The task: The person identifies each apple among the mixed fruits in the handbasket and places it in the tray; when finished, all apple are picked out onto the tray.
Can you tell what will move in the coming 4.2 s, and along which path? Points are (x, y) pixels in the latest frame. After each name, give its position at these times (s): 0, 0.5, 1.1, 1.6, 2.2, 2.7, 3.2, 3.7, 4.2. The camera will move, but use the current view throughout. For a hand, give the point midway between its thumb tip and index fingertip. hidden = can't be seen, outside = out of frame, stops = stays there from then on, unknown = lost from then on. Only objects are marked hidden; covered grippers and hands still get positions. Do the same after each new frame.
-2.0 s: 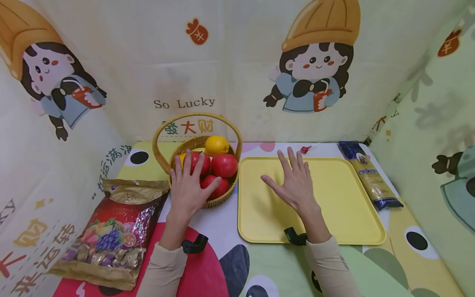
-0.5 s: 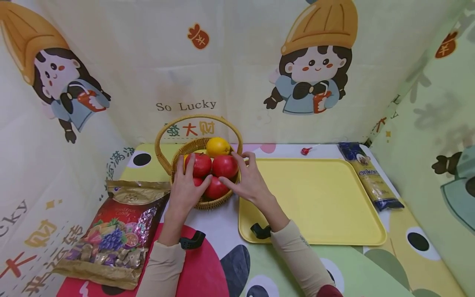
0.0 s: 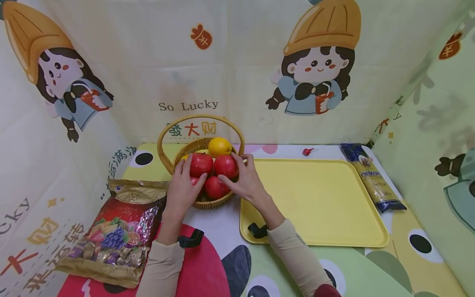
red apple: (226, 167) (226, 167) (226, 167) (224, 169) (224, 171) (226, 172) (228, 171) (246, 160) (259, 156)
left hand: (196, 165) (185, 167) (179, 182) (179, 188) stops
right hand: (224, 166) (223, 167) (224, 167) (222, 170) (222, 172) (225, 170) (226, 170) (243, 160) (256, 156)

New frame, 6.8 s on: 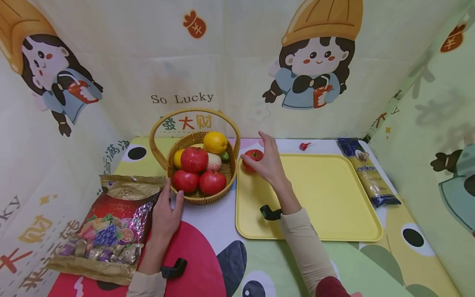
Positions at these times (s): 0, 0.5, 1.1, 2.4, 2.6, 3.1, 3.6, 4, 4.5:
red apple: (194, 160) (194, 160) (194, 160) (193, 158) (193, 158) (193, 158) (195, 158) (197, 157) (207, 157)
right hand: (250, 144) (238, 143) (214, 149) (190, 153) (191, 154) (192, 155) (193, 156) (195, 156) (204, 157)

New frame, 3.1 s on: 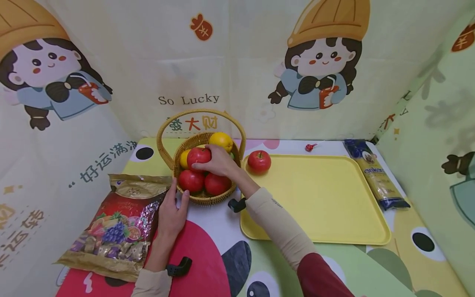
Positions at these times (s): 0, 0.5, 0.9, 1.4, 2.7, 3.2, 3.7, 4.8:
red apple: (199, 158) (201, 158) (203, 157) (212, 157) (252, 160) (264, 156) (277, 152) (285, 160)
right hand: (197, 156) (199, 156) (201, 156) (210, 157) (251, 160) (262, 155) (277, 152) (286, 159)

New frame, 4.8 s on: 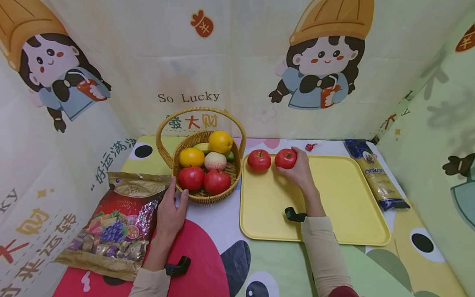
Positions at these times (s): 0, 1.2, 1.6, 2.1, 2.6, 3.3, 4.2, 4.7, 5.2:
right hand: (287, 158) (289, 153) (287, 147) (275, 144) (249, 152) (223, 165) (212, 179) stops

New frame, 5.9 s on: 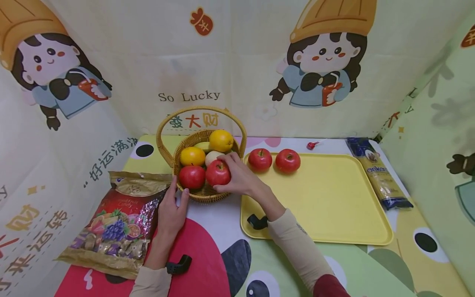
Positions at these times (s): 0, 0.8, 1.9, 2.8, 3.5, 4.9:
red apple: (218, 173) (238, 169) (275, 159) (305, 153) (317, 157) (316, 161)
right hand: (215, 174) (234, 169) (273, 157) (306, 149) (321, 154) (322, 155)

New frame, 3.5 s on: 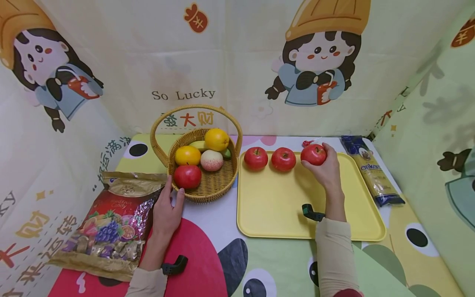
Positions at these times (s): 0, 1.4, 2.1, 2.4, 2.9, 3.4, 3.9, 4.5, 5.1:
right hand: (316, 152) (317, 153) (301, 137) (282, 134) (243, 140) (209, 150) (191, 163) (183, 176) (185, 182)

